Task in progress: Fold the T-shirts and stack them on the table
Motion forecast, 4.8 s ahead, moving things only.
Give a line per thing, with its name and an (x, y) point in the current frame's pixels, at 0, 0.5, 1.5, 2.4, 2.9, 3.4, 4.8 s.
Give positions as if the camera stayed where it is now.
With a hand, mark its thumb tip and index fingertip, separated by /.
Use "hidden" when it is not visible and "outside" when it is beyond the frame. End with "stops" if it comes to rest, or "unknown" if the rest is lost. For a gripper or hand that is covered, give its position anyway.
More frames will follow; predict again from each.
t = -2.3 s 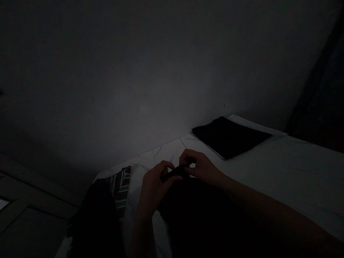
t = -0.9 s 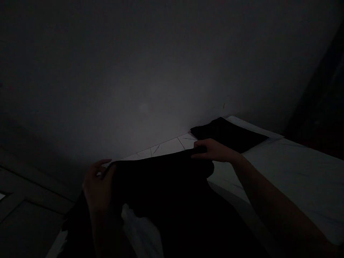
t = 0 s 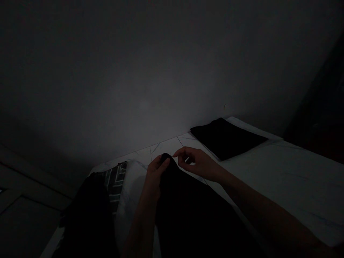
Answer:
black T-shirt: (193, 215) (191, 210) (193, 211) (136, 102) (125, 145) (158, 181) (176, 201)
left hand: (172, 159)/(170, 159) (172, 160)/(166, 151) (160, 164)/(159, 160) (26, 68)/(37, 70) outside/(2, 141) unknown
right hand: (177, 166)/(174, 160) (181, 162)/(180, 160) (184, 142)/(182, 143) (189, 32)/(187, 41) (257, 41)/(250, 66) (201, 93)/(205, 99) (221, 191)/(217, 185)

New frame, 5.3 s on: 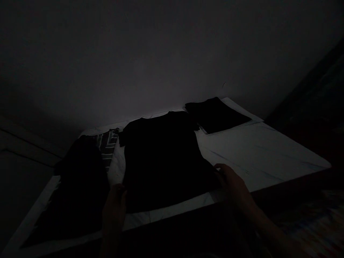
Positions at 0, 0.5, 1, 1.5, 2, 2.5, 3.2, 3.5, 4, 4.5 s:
black T-shirt: (164, 161) (164, 163) (164, 163) (164, 163) (159, 157) (168, 158) (174, 166) stops
left hand: (125, 190)/(124, 188) (130, 194)/(132, 184) (137, 178)/(136, 165) (121, 134)/(119, 133) (117, 138)/(113, 136) (130, 164)/(124, 166) (146, 192)/(151, 182) (157, 196)/(164, 187) (148, 150)/(152, 149) (147, 127)/(147, 123)
right hand: (216, 173)/(212, 168) (211, 174)/(206, 164) (177, 158)/(171, 152) (174, 118)/(173, 117) (161, 117)/(160, 117) (121, 138)/(115, 136) (153, 122)/(148, 121) (158, 123)/(153, 124) (157, 125)/(156, 121) (144, 148)/(143, 136)

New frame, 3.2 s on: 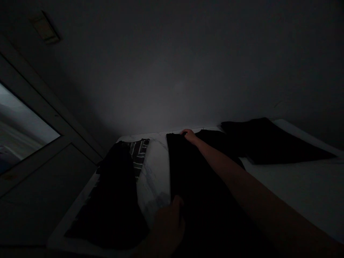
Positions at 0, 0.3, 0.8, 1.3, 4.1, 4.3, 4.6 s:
black T-shirt: (207, 193) (208, 195) (208, 193) (210, 194) (211, 173) (203, 187) (204, 193)
left hand: (176, 221)/(182, 208) (190, 231)/(197, 220) (181, 168)/(184, 167) (178, 142)/(178, 137) unknown
right hand: (185, 137)/(179, 135) (190, 139)/(184, 139) (189, 141)/(187, 137) (173, 164)/(173, 151) (234, 166)/(237, 163) (234, 170)/(234, 167) (224, 170)/(221, 163)

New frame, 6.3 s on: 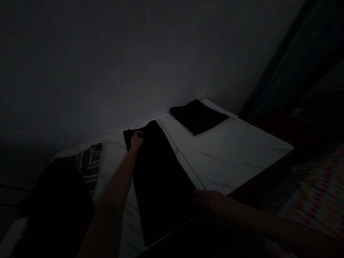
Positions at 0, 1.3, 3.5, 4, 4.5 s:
black T-shirt: (159, 179) (158, 167) (167, 169) stops
left hand: (141, 139)/(142, 134) (143, 140)/(144, 133) (186, 201)/(193, 191) (204, 227)/(204, 206) (189, 191)/(196, 186)
right hand: (199, 209)/(191, 207) (150, 130)/(147, 127) (197, 211)/(191, 202) (183, 174)/(174, 165) (194, 205)/(179, 182)

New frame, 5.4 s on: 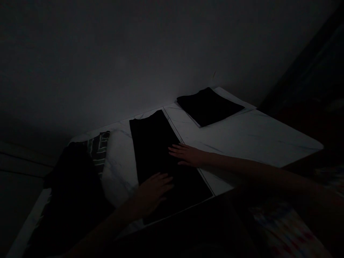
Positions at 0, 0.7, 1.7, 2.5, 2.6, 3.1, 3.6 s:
black T-shirt: (164, 163) (164, 164) (155, 163) (160, 154) (162, 155) (183, 112) (206, 106)
left hand: (165, 199)/(174, 187) (143, 203)/(159, 200) (135, 164)/(138, 155) (143, 146)/(137, 141) (146, 149)/(141, 142) (170, 105)/(162, 94) (195, 112)/(187, 106)
right hand: (177, 165)/(168, 155) (204, 187)/(191, 189) (190, 146)/(185, 147) (174, 138)/(179, 134) (174, 142)/(178, 138) (191, 92)/(189, 91) (215, 99)/(216, 96)

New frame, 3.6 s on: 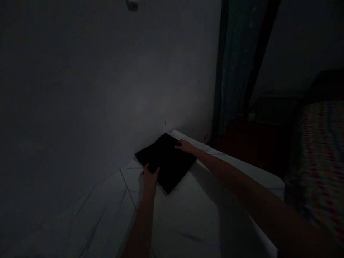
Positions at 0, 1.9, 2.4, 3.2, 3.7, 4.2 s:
right hand: (174, 147)/(175, 143) outside unknown

